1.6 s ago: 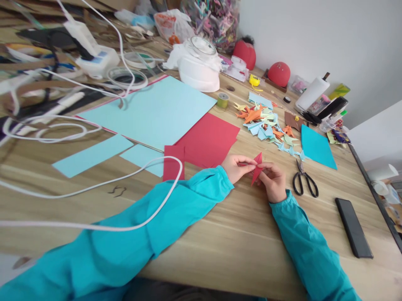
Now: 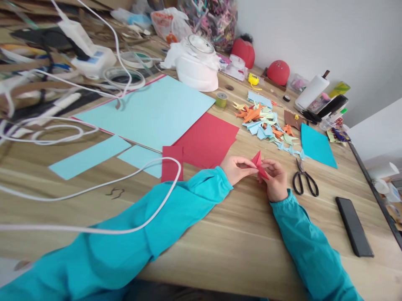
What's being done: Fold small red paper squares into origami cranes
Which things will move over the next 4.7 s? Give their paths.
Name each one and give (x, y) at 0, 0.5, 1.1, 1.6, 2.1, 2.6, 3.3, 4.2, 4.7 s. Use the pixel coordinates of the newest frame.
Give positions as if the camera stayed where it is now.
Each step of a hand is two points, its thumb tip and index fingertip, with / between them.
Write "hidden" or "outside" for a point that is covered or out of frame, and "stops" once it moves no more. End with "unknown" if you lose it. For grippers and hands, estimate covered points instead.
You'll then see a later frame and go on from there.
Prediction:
left hand: (261, 172)/(258, 169) (261, 171)/(249, 169) (258, 167)/(247, 165) (256, 164)/(249, 164) (256, 163)/(247, 165) (258, 166)/(247, 164) (258, 165)/(247, 165) (258, 167)/(250, 164) (260, 168)/(248, 164)
right hand: (259, 170)/(262, 163) (258, 170)/(260, 169) (260, 169)/(259, 171) (261, 170)/(258, 174) (259, 170)/(256, 175) (260, 172)/(262, 166) (256, 174)/(254, 169) (259, 172)/(257, 168) (260, 170)/(261, 167)

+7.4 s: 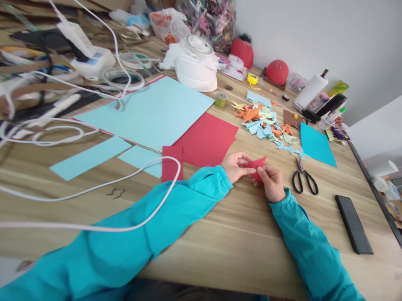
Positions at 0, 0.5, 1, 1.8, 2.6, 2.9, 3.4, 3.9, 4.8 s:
left hand: (261, 172)/(252, 163) (261, 172)/(253, 162) (262, 176)/(255, 161) (262, 173)/(256, 163) (257, 168)/(255, 161) (257, 172)/(254, 164) (263, 166)/(258, 165) (262, 164)/(259, 165) (257, 171)/(261, 170)
right hand: (258, 167)/(256, 176) (258, 167)/(255, 177) (261, 165)/(259, 178) (260, 165)/(257, 176) (257, 165)/(254, 167) (259, 164)/(256, 169) (263, 162)/(260, 167) stops

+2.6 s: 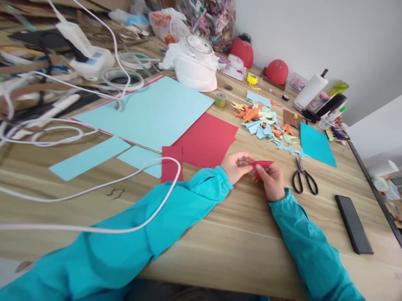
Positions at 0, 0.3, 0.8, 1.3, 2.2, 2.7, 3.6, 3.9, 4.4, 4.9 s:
small red origami crane: (261, 166) (262, 163) (262, 165) (262, 165) (262, 167) (261, 167) (257, 170) stops
left hand: (256, 168)/(254, 161) (257, 172)/(254, 164) (262, 166)/(258, 165) (261, 164)/(258, 165) (256, 171)/(261, 170) (256, 172)/(261, 172) (256, 174)/(247, 170) (260, 176)/(250, 173) (256, 173)/(251, 172) (257, 172)/(254, 174)
right hand: (257, 165)/(254, 167) (259, 164)/(256, 169) (262, 162)/(259, 167) (262, 163)/(259, 168) (262, 162)/(259, 170) (260, 164)/(257, 170) (255, 174)/(252, 175) (255, 176)/(253, 175) (253, 178)/(253, 176) (252, 178)/(254, 177)

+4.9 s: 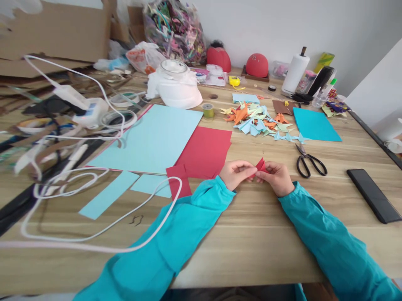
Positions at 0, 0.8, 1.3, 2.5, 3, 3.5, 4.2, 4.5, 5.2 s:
left hand: (258, 167)/(256, 170) (259, 169)/(255, 172) (260, 169)/(255, 174) (260, 167)/(257, 178) (262, 175)/(259, 180) (263, 176)/(259, 178) (258, 165)/(256, 176) (260, 168)/(256, 172) (260, 166)/(254, 176)
right hand: (255, 174)/(257, 173) (257, 171)/(256, 172) (259, 167)/(257, 175) (256, 176)/(256, 178) (258, 171)/(259, 177) (259, 169)/(259, 176) (259, 169)/(258, 174) (260, 167)/(259, 175) (254, 175)/(256, 179)

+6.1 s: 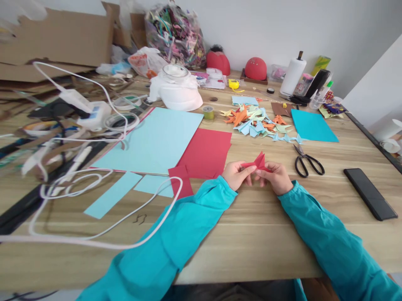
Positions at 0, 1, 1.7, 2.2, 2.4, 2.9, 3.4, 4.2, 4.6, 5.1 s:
small red origami crane: (258, 163) (254, 164) (253, 165) (253, 164) (253, 164) (250, 162) (249, 162) (248, 164) stops
left hand: (259, 166)/(254, 173) (257, 169)/(258, 161) (258, 171)/(257, 161) (258, 171)/(257, 168) (258, 169)/(255, 169) (257, 169)/(256, 166) stops
right hand: (257, 172)/(258, 173) (259, 169)/(257, 158) (258, 170)/(256, 163) (259, 169)/(258, 168) (259, 170)/(257, 170) (258, 168)/(258, 164) (255, 169)/(256, 169) (256, 168)/(256, 171) stops

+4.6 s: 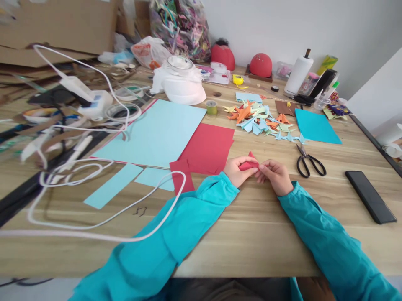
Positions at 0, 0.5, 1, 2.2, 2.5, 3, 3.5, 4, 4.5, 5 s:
small red origami crane: (249, 163) (249, 164) (249, 163) (251, 165) (253, 162) (256, 163) (256, 165) (256, 163) (257, 162) (258, 159)
left hand: (259, 169)/(257, 163) (260, 170)/(257, 162) (258, 170)/(256, 162) (259, 174)/(260, 166) (259, 168)/(259, 165) (260, 170)/(258, 164) (261, 173)/(257, 166) (259, 165)/(258, 164) (257, 160)/(258, 158) (258, 165)/(256, 157)
right hand: (260, 165)/(259, 170) (260, 165)/(259, 170) (263, 163)/(260, 170) (258, 167)/(260, 173) (260, 165)/(262, 172) (256, 173)/(258, 175) (257, 174)/(259, 178) (260, 168)/(259, 175) (259, 168)/(261, 174) (262, 165)/(263, 153)

